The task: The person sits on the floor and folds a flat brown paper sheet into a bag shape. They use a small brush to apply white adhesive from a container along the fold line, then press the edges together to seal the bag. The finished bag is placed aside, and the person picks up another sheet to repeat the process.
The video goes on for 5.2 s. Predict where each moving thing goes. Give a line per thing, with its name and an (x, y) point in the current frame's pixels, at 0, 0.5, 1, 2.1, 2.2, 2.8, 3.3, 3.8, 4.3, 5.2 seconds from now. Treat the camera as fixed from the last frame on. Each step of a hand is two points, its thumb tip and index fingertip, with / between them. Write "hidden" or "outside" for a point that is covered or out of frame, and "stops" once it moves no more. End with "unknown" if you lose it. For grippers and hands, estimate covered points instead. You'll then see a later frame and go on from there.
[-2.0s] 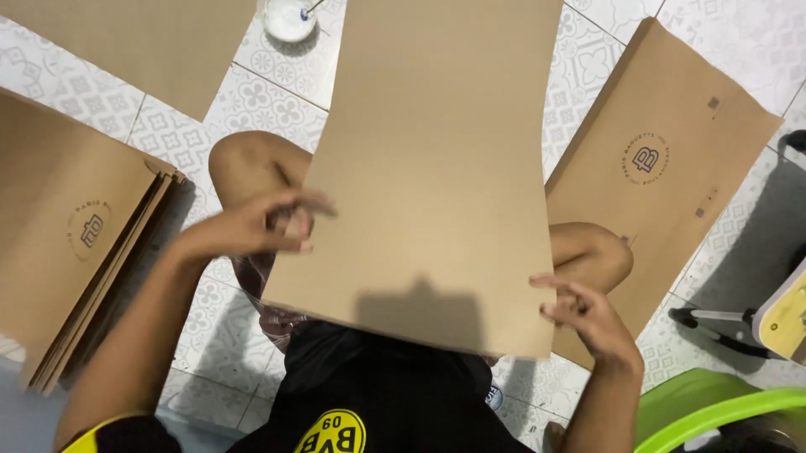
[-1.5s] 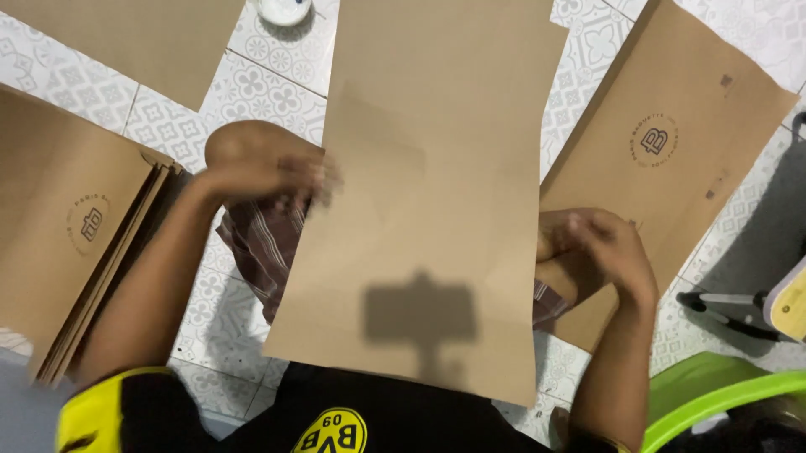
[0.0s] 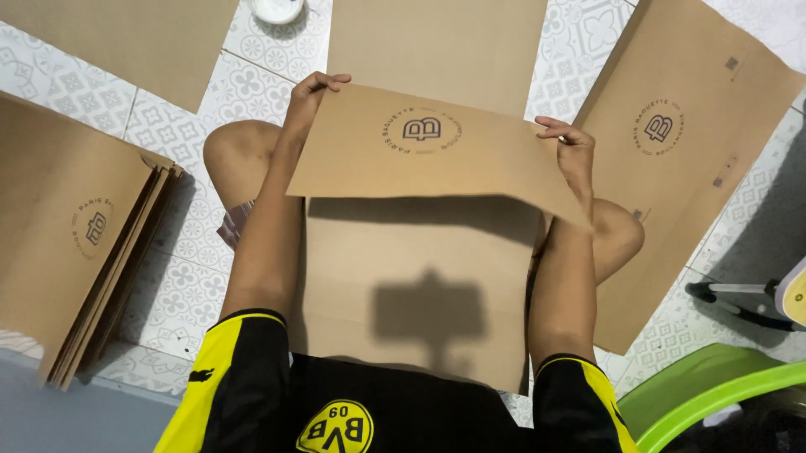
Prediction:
brown paper sheet with logo: (431, 189) (432, 211) (425, 235) (434, 244) (434, 245) (437, 249) (422, 245) (416, 243) (406, 236) (390, 239)
left hand: (335, 89)/(336, 92) (337, 99)/(331, 65) (340, 127)/(347, 94) (524, 161)/(524, 146) (525, 159)/(522, 151) (549, 158)/(545, 151) (455, 149)/(444, 142) (376, 156)/(367, 132) (318, 115)/(304, 86) (307, 101)/(306, 105)
right hand: (551, 141)/(540, 135) (580, 149)/(561, 142) (490, 182)/(490, 146) (547, 167)/(554, 162) (547, 165)/(552, 162) (569, 154)/(572, 156) (579, 148)/(576, 154) (493, 172)/(514, 139) (450, 143)/(463, 138) (365, 121)/(371, 122)

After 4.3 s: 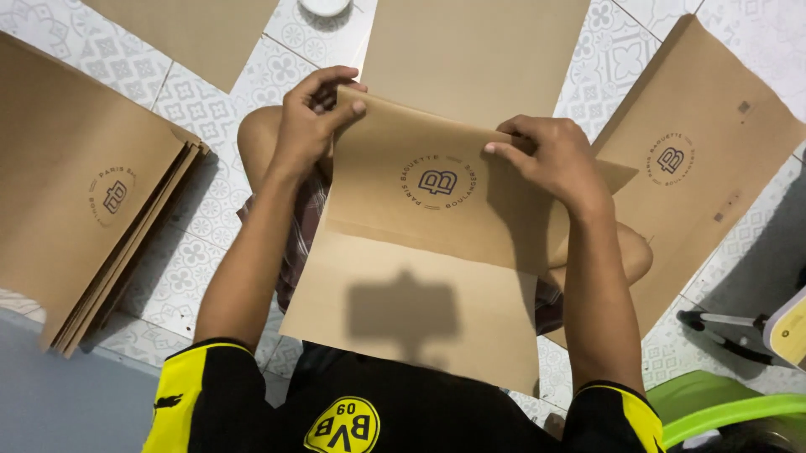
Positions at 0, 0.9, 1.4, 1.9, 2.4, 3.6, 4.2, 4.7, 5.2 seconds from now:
brown paper sheet with logo: (435, 233) (421, 234) (419, 231) (434, 231) (446, 220) (447, 217) (493, 161) (495, 146) (465, 147)
left hand: (365, 106)/(354, 76) (358, 90)/(356, 95) (358, 89)/(360, 92) (359, 84)/(358, 88) (362, 59)/(360, 65) (317, 232)/(349, 204) (355, 154)/(343, 129) (373, 140)/(359, 102) (370, 163)/(368, 132)
right hand: (488, 148)/(500, 144) (413, 116)/(418, 118) (379, 103)/(379, 106) (387, 104)/(389, 104) (574, 137)/(577, 135) (557, 287)/(543, 253) (610, 227)/(651, 210) (441, 217)/(455, 144) (438, 205)/(440, 156)

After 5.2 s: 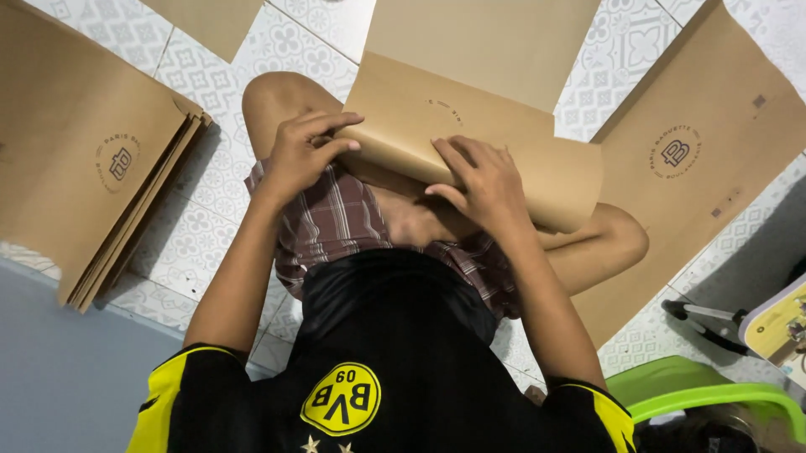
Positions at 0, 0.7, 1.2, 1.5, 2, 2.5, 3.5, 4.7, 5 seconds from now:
brown paper sheet with logo: (460, 136) (479, 136) (453, 140) (453, 139) (457, 139) (470, 142) (479, 133) (488, 126) (485, 124)
left hand: (364, 147)/(363, 117) (360, 140)/(354, 116) (354, 154)/(352, 117) (357, 158)/(354, 145) (371, 152)/(364, 154) (429, 176)/(432, 178) (485, 181)/(484, 179) (545, 187)/(541, 184) (552, 193)/(550, 188)
right hand: (431, 191)/(435, 143) (585, 188)/(630, 171) (404, 185)/(405, 133) (411, 178)/(406, 144) (443, 190)/(438, 151) (469, 199)/(475, 175) (544, 208)/(561, 189) (567, 194)/(576, 185) (567, 196)/(575, 186)

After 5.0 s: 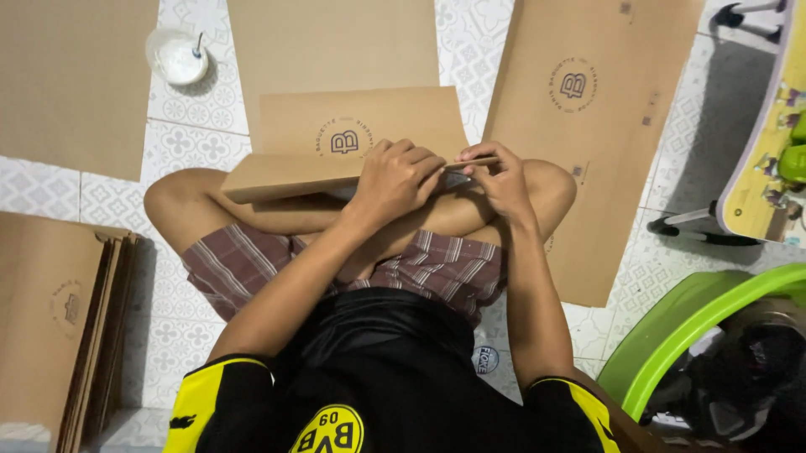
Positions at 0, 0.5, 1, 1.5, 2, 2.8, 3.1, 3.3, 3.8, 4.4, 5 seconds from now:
brown paper sheet with logo: (353, 138) (354, 147) (356, 156) (345, 156) (334, 156) (363, 150) (366, 138) (360, 117) (338, 75) (342, 71) (345, 79)
left hand: (441, 172)/(439, 168) (448, 178)/(445, 173) (467, 187)/(467, 176) (473, 187)/(476, 176) (313, 205)/(322, 200) (263, 227)/(257, 209) (283, 207)/(274, 188) (275, 179)/(268, 159) (241, 139)/(224, 110) (343, 169)/(335, 134) (307, 180)/(285, 152)
right hand: (459, 168)/(465, 156) (452, 182)/(463, 160) (467, 182)/(468, 172) (476, 185)/(475, 168) (476, 190)/(468, 186) (480, 212)/(481, 186) (467, 186)/(478, 160) (458, 160)/(479, 129) (458, 98)/(467, 69) (369, 156)/(365, 123) (395, 179)/(399, 140)

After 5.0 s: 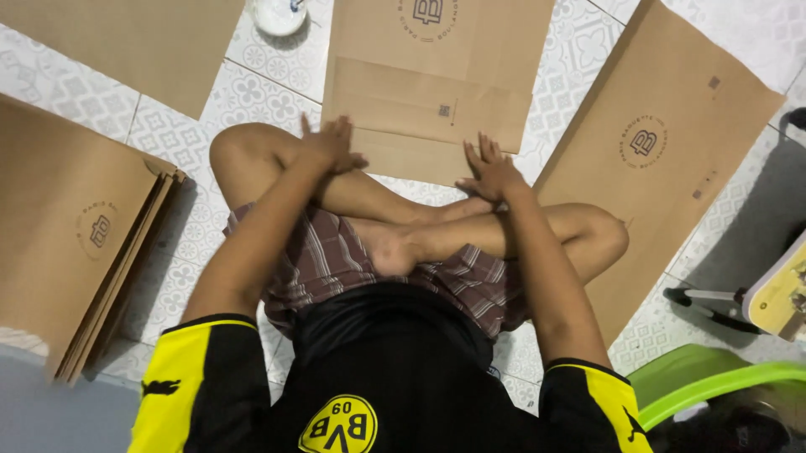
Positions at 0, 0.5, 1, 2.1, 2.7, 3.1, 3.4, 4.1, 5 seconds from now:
brown paper sheet with logo: (435, 69) (474, 76) (474, 74) (439, 68) (438, 53) (434, 55) (434, 54) (441, 58) (434, 69)
left hand: (368, 160)/(350, 124) (338, 127)/(328, 122) (344, 127)/(342, 101) (333, 103)/(327, 86) (348, 110)/(344, 97) (343, 109)/(337, 92) (335, 107)/(332, 90) (333, 109)/(328, 89) (328, 83)/(327, 98)
right hand: (452, 182)/(464, 144) (535, 153)/(549, 140) (528, 152)/(543, 137) (523, 140)/(533, 131) (374, 110)/(371, 117) (387, 110)/(391, 119) (482, 115)/(484, 124) (530, 129)/(528, 135) (527, 125)/(522, 130)

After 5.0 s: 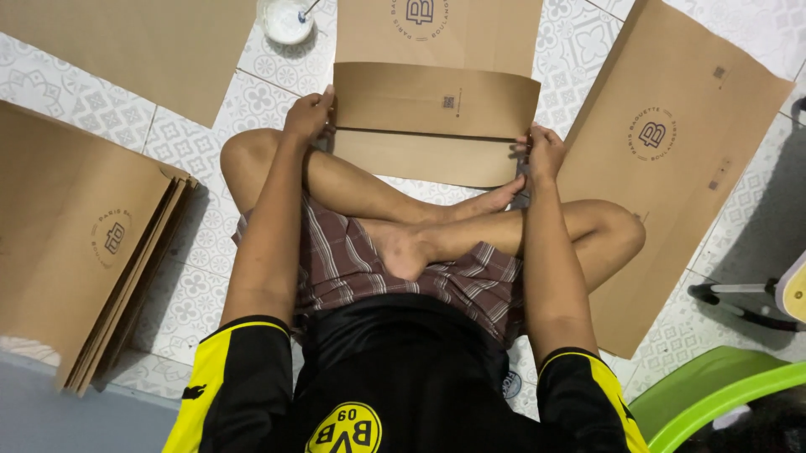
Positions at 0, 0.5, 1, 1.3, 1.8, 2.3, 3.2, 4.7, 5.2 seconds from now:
brown paper sheet with logo: (437, 69) (432, 84) (422, 85) (425, 71) (422, 42) stops
white glue container: (287, 20) (287, 20) (287, 20) (287, 20) (287, 20) (290, 7) (317, 15) (316, 14) (303, 15)
small glue brush: (309, 10) (309, 10) (309, 10) (309, 10) (309, 10) (310, 10) (322, 2) (315, 27) (389, 70)
left hand: (335, 87)/(334, 103) (338, 117)/(342, 98) (353, 143)/(353, 135) (343, 109)/(331, 85) (286, 41)/(292, 50) (284, 34)/(289, 41) (318, 44)/(310, 42) (318, 47)/(312, 43) (321, 74)/(314, 69)
right hand: (531, 122)/(527, 128) (515, 133)/(518, 120) (481, 160)/(483, 152) (440, 109)/(445, 100) (325, 22)/outside (324, 15)/(336, 25) (341, 7)/(349, 15) (328, 28)/(328, 30) (396, 86)/(395, 91)

